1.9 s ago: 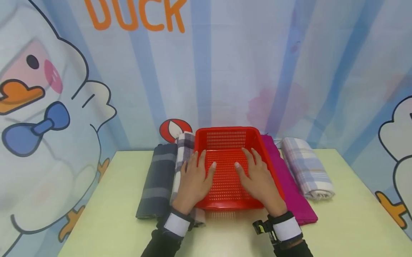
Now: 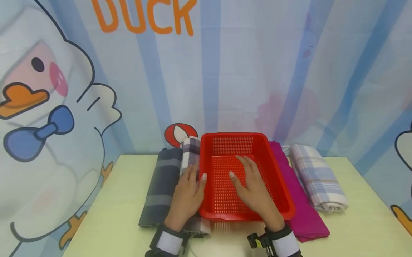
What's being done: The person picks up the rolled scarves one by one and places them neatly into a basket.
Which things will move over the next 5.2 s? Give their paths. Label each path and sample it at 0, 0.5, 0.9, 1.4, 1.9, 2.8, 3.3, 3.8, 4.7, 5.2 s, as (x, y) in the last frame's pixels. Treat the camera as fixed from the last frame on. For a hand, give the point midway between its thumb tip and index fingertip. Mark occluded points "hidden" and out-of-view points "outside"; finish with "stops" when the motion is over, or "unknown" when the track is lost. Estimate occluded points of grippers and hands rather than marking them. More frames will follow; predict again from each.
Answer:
left hand: (202, 166) (198, 167) (195, 168) (192, 172) (190, 172) (191, 175) (191, 177) (191, 180) stops

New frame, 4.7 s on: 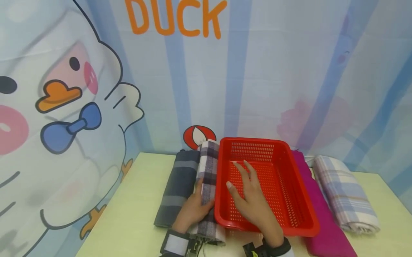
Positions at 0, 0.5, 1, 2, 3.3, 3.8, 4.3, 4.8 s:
right hand: (228, 169) (227, 168) (225, 166) (219, 163) (219, 165) stops

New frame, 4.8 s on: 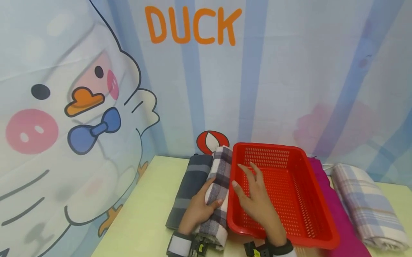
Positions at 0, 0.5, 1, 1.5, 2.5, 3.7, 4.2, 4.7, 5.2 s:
purple and white checked rolled scarf: (217, 193) (216, 193) (216, 194) (216, 193) (213, 191) (211, 189) (211, 186) (210, 184) (212, 181)
left hand: (217, 184) (215, 185) (217, 187) (217, 187) (212, 182) (207, 177) unknown

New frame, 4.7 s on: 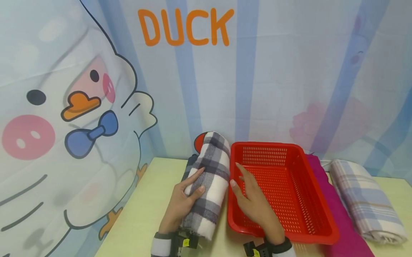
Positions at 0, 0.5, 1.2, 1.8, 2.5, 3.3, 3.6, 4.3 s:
purple and white checked rolled scarf: (209, 183) (210, 181) (213, 180) (218, 179) (226, 181) (233, 182) (235, 182) (239, 183)
left hand: (205, 174) (205, 173) (208, 172) (213, 172) (219, 175) (226, 178) (228, 179) (233, 179)
right hand: (231, 169) (234, 167) (237, 165) (235, 161) (242, 159) (252, 151) (250, 149) (250, 148)

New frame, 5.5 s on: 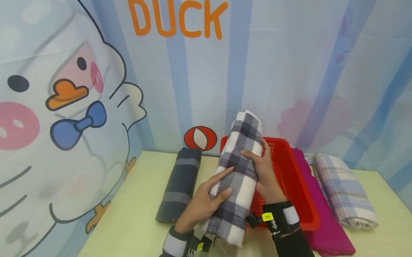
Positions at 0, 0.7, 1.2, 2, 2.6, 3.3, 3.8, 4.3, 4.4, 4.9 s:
left hand: (230, 175) (235, 177) (238, 178) stops

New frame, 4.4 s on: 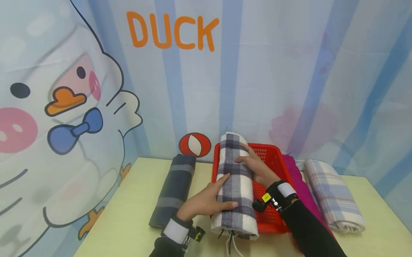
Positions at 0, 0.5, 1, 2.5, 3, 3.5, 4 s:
left hand: (230, 182) (230, 184) (233, 185) (236, 188) (237, 190) (237, 192) (237, 198)
right hand: (235, 150) (234, 148) (233, 149) (232, 153) (232, 158) stops

